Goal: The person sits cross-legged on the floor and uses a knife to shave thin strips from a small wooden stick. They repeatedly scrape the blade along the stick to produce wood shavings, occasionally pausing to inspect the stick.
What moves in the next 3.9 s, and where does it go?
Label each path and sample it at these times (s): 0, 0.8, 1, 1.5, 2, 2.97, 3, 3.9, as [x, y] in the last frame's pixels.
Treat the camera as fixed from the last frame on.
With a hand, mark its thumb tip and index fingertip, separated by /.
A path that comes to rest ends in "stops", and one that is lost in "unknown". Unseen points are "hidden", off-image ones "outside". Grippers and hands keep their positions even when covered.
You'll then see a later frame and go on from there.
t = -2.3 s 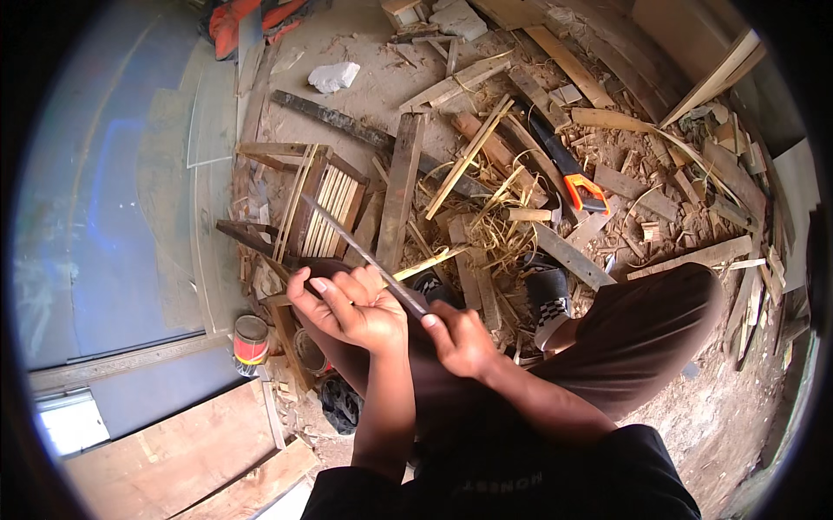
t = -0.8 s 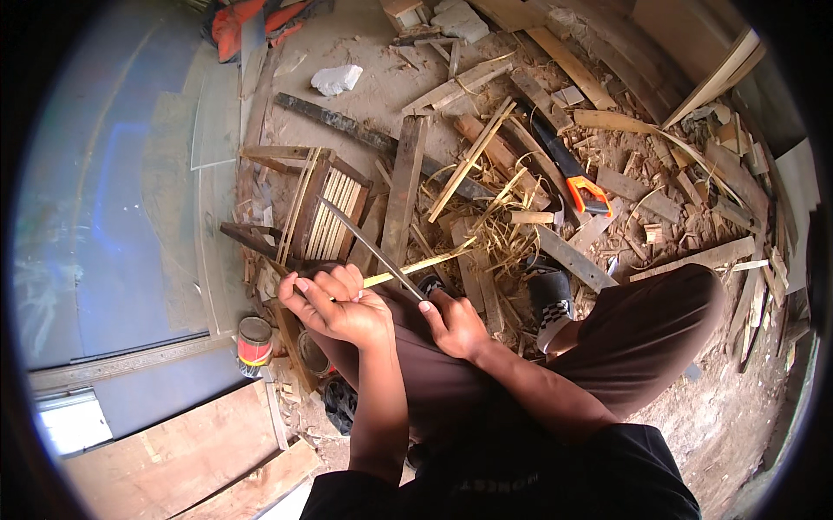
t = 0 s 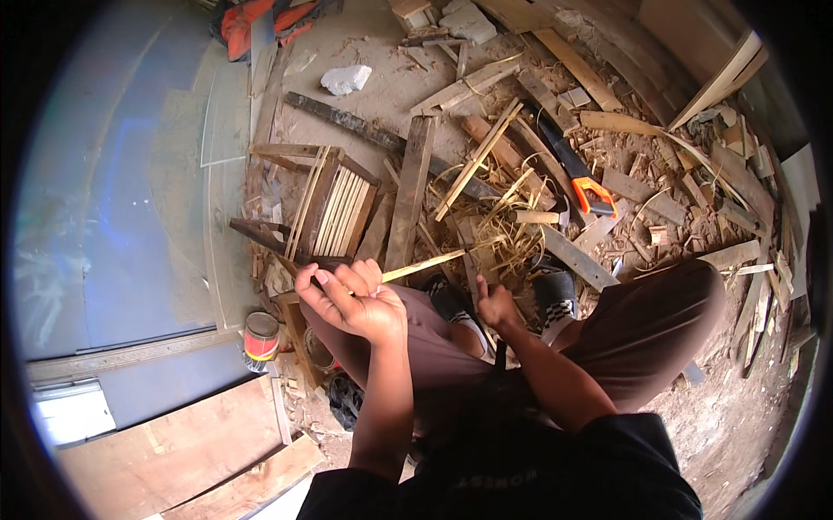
long steel knife with dark handle: [474, 270] [422, 273] [484, 268] [485, 275] [484, 272] [396, 265] [395, 266] [367, 293]
left hand: [321, 272]/[317, 263] [320, 270]/[317, 260] [319, 269]/[317, 261] [315, 261]/[309, 254] [297, 262]/[313, 257] [331, 277]/[359, 278] [335, 279]/[360, 279] [379, 308]/[371, 305]
right hand: [476, 278]/[485, 303] [449, 299]/[456, 297] [488, 278]/[495, 308] [489, 286]/[495, 311] [490, 291]/[498, 297] [424, 308]/[433, 311] [427, 310]/[434, 313] [426, 334]/[434, 333]

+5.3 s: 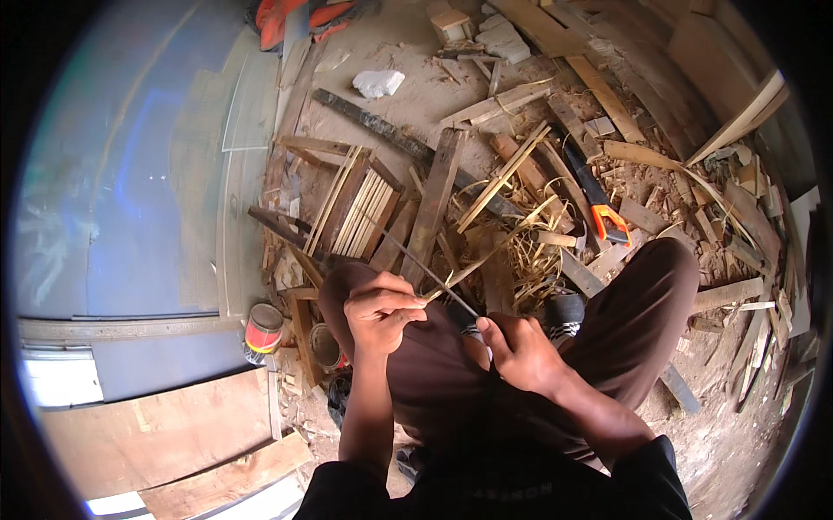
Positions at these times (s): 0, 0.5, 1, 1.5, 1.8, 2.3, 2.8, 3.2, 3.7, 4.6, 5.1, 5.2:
long steel knife with dark handle: [445, 287] [415, 285] [416, 294] [441, 291] [474, 288] [475, 277] [487, 279] [430, 284] [495, 288] [507, 281] stops
thin pale wooden stick: [454, 279] [452, 277] [444, 280] [449, 280] [447, 285] [453, 282] [451, 281] [438, 275] [429, 270] [434, 264] stops
left hand: [429, 311]/[420, 300] [425, 303]/[413, 292] [415, 306]/[405, 294] [421, 309]/[413, 298] [422, 307]/[413, 294] [426, 304]/[418, 290] [420, 294]/[412, 287] [398, 288]/[394, 286] [386, 278]/[385, 275] [380, 269]/[382, 267] [368, 263]/[371, 259] [362, 269]/[368, 258]
right hand: [482, 324]/[487, 335] [472, 335]/[482, 339] [465, 336]/[475, 348] [475, 323]/[482, 341] [494, 310]/[503, 320] [495, 307]/[504, 307] [503, 307]/[512, 312] [474, 320]/[481, 324] [499, 306]/[504, 319] [510, 306]/[516, 317] stops

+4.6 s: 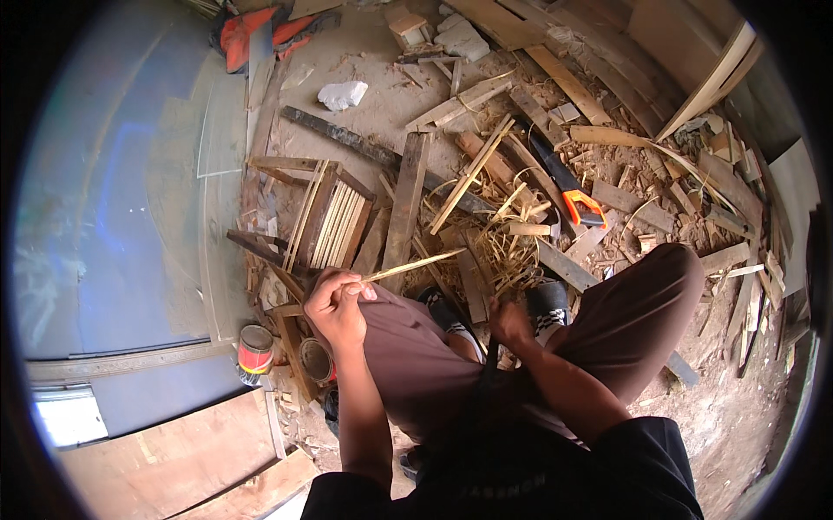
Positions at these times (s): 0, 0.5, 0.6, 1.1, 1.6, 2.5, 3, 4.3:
long steel knife with dark handle: [485, 277] [490, 277] [488, 277] [413, 280] [414, 281] [406, 275] [437, 273] [398, 263]
thin pale wooden stick: [405, 268] [402, 263] [399, 266] [418, 274] [431, 279] [436, 272] [432, 277] [426, 274]
left hand: [353, 278]/[355, 276] [341, 274]/[343, 270] [336, 280]/[340, 269] [375, 297]/[366, 286] [395, 300]/[386, 296] [413, 292]/[403, 286] [411, 298]/[400, 296] [396, 299]/[379, 298]
right hand: [492, 301]/[499, 311] [494, 297]/[501, 313] [493, 295]/[500, 313] [450, 348]/[446, 302] [461, 350]/[450, 309] [462, 357]/[453, 313] [468, 338]/[458, 302] [445, 335]/[434, 290]

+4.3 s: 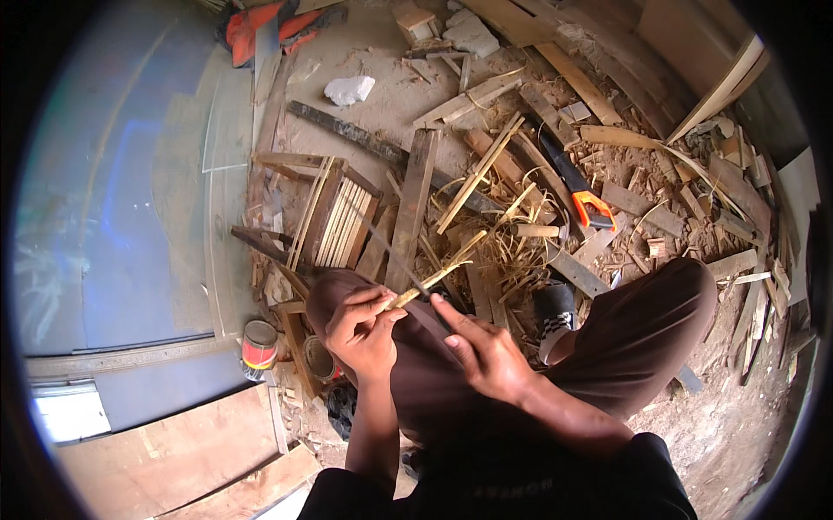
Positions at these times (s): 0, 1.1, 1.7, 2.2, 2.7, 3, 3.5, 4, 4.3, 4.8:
long steel knife with dark handle: [405, 266] [420, 269] [435, 278] [453, 281] [390, 271] [393, 280] [406, 275] [403, 249] [435, 228] [445, 234]
thin pale wooden stick: [433, 278] [415, 280] [420, 282] [428, 286] [410, 277] [411, 282] [423, 280] [424, 273] [418, 266] [411, 273]
left hand: [402, 304]/[385, 303] [380, 304]/[364, 297] [386, 305]/[372, 300] [398, 312]/[383, 307] [358, 295]/[348, 291] [371, 299]/[360, 295] [389, 301]/[375, 298] [405, 283]/[390, 274] [407, 269]/[394, 259] [400, 274]/[391, 262]
right hand: [451, 341]/[441, 296] [450, 329]/[444, 289] [463, 334]/[456, 297] [475, 328]/[471, 294] [431, 337]/[420, 297] [444, 345]/[430, 308] [439, 343]/[433, 297] [453, 348]/[444, 301] [477, 333]/[473, 280] [476, 326]/[475, 272]

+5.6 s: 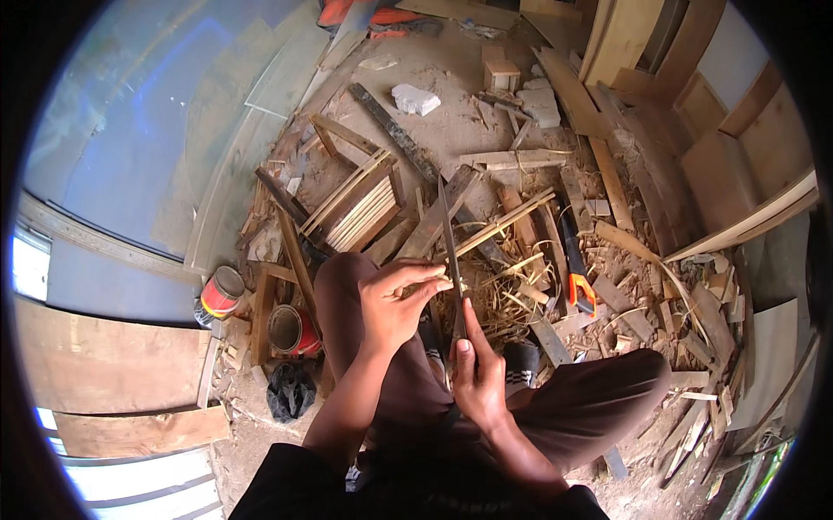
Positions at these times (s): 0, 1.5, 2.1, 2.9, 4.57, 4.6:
long steel knife with dark handle: [454, 266] [469, 258] [439, 266] [458, 293] [430, 283] [432, 283]
left hand: [437, 286]/[438, 270] [435, 276]/[431, 262] [431, 284]/[426, 273] [434, 289]/[429, 277] [420, 286]/[413, 276] [422, 285]/[414, 276]
right hand: [462, 339]/[472, 306] [475, 347]/[484, 307] [454, 352]/[458, 315] [469, 349]/[472, 319] [453, 345]/[453, 315] [452, 345]/[452, 315]

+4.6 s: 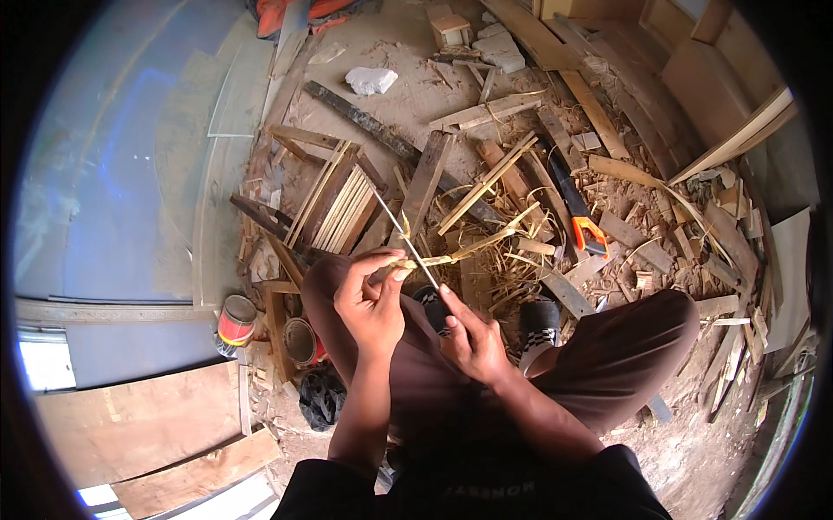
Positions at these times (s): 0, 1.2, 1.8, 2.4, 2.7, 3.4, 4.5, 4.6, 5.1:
long steel knife with dark handle: [418, 257] [469, 281] [454, 269] [482, 289] [448, 278] [446, 274] [440, 261] [410, 245] [416, 252]
thin pale wooden stick: [428, 261] [414, 258] [422, 256] [409, 253] [405, 258] [424, 267] [419, 259] [421, 253] [404, 251]
left hand: [399, 265]/[390, 257] [370, 264]/[362, 259] [372, 264]/[363, 257] [338, 251]/[335, 246] [336, 265]/[334, 256] [373, 283]/[367, 270] [362, 271]/[365, 259] [360, 264]/[361, 253] [330, 257]/[331, 247]
right hand: [454, 317]/[446, 286] [476, 297]/[476, 292] [472, 301]/[470, 285] [488, 305]/[486, 316] [462, 312]/[465, 301] [464, 313]/[464, 287] [455, 299]/[456, 270] [434, 307]/[431, 270] [432, 295]/[429, 265]

